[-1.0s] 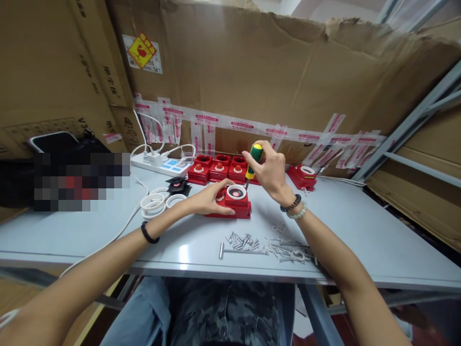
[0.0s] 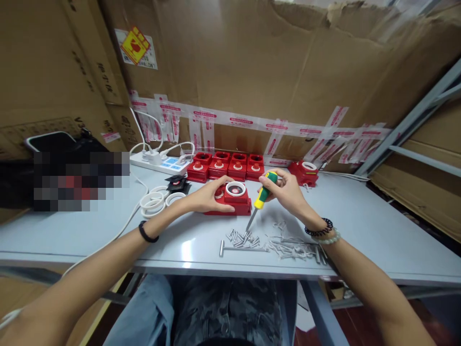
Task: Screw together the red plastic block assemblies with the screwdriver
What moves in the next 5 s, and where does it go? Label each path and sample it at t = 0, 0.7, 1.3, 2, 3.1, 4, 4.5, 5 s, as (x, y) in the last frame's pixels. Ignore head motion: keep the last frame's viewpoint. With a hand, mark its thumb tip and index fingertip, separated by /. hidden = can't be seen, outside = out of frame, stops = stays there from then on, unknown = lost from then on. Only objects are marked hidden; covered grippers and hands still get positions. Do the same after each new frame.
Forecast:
green and yellow screwdriver: (261, 197) (278, 175) (274, 176) (269, 178) (265, 178) (253, 176) stops
right hand: (259, 177)/(263, 178) (287, 155)/(292, 153) (281, 156)/(286, 153) (273, 161)/(279, 155) (262, 165)/(268, 155) (242, 160)/(245, 157) (247, 155)/(251, 158) (252, 159)/(244, 144)

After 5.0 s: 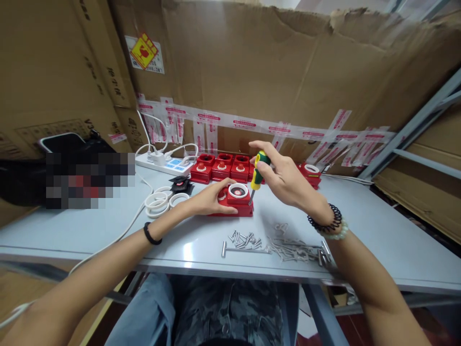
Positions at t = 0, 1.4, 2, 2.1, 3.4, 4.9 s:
right hand: (255, 162)/(248, 147) (248, 159)/(251, 163) (257, 159)/(246, 144) (254, 162)/(243, 148) (250, 157)/(258, 163) (254, 171)/(254, 160)

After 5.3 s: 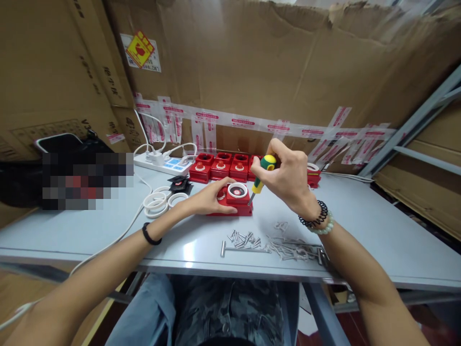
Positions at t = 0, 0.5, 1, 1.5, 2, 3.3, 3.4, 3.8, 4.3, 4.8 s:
green and yellow screwdriver: (260, 180) (258, 177) (260, 166) (271, 187) (269, 194) (267, 195) (269, 192) (278, 188) (279, 185) (261, 193)
red plastic block assembly with white ring: (231, 200) (231, 199) (232, 199) (235, 202) (237, 202) (237, 198) (237, 198) (235, 192) (241, 192) (240, 191)
left hand: (237, 212)/(241, 188) (238, 210)/(239, 185) (222, 214)/(238, 178) (237, 215)/(241, 186) (237, 213)/(241, 183) (235, 212)/(239, 184) (234, 210)/(238, 183) (234, 198)/(236, 177) (239, 197)/(239, 173) (239, 192)/(239, 172)
right hand: (256, 159)/(267, 165) (251, 160)/(263, 165) (253, 160)/(262, 154) (264, 168)/(273, 168) (261, 179)/(269, 178) (260, 179)/(269, 180) (265, 176)/(272, 178) (281, 167)/(286, 172) (267, 183)/(268, 183) (247, 193)/(247, 189)

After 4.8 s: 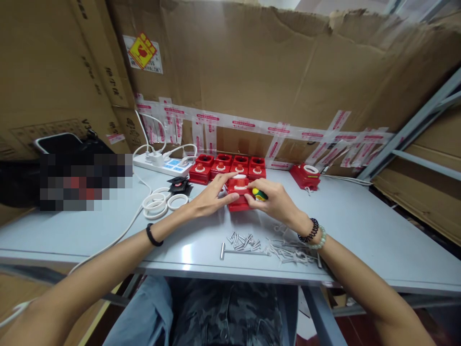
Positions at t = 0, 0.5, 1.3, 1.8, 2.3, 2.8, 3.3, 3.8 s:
green and yellow screwdriver: (261, 195) (266, 205) (264, 207) (288, 189) (274, 201) (267, 206) (273, 201) (283, 192)
red plastic block assembly with white ring: (240, 193) (239, 197) (239, 198) (238, 201) stops
left hand: (238, 194)/(239, 173) (244, 205)/(246, 180) (243, 210)/(245, 184) (235, 215)/(239, 186) (235, 214)/(239, 189) (236, 214)/(240, 189) (235, 217)/(241, 183) (234, 219)/(240, 183)
right hand: (247, 195)/(247, 191) (248, 204)/(249, 205) (246, 208)/(249, 210) (271, 181)/(273, 183) (273, 171)/(277, 183) (262, 179)/(266, 189) (271, 172)/(275, 183) (292, 162)/(292, 174)

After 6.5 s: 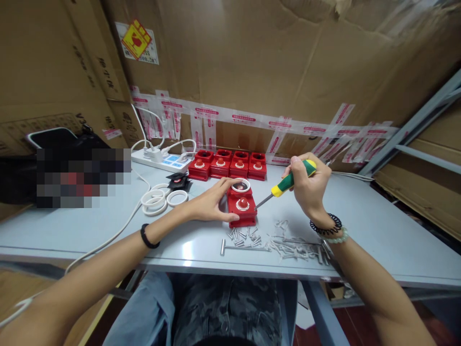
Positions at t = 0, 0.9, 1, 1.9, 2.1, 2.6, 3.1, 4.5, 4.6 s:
green and yellow screwdriver: (282, 185) (265, 184) (265, 184) (265, 182) (261, 180) (264, 183) (269, 186) (267, 186) (265, 183)
right hand: (292, 157)/(293, 168) (266, 154)/(258, 157) (262, 157)/(257, 160) (261, 162)/(258, 156) (261, 168)/(252, 149) (260, 168)/(259, 156) (260, 168)/(265, 164) (261, 170)/(263, 163) (269, 167)/(258, 152)

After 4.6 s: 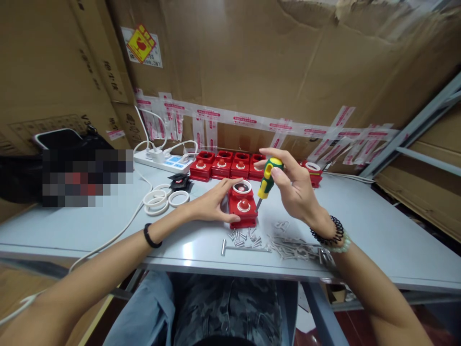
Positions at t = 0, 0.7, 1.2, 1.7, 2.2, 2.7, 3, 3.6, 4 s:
green and yellow screwdriver: (266, 184) (270, 186) (266, 184) (272, 190) (268, 189) (269, 189) (270, 187) (285, 184) (276, 195)
left hand: (238, 221)/(245, 181) (238, 220)/(245, 180) (238, 221)/(245, 180) (238, 220)/(246, 180) (237, 221)/(245, 180) (238, 219)/(246, 180) (238, 220)/(245, 180) (242, 213)/(243, 179) (237, 205)/(237, 180)
right hand: (270, 168)/(260, 153) (262, 170)/(270, 168) (262, 172)/(265, 158) (255, 175)/(279, 174) (272, 189)/(258, 173) (259, 180)/(269, 173) (262, 171)/(277, 172) (282, 168)/(291, 165) (270, 176)/(277, 177)

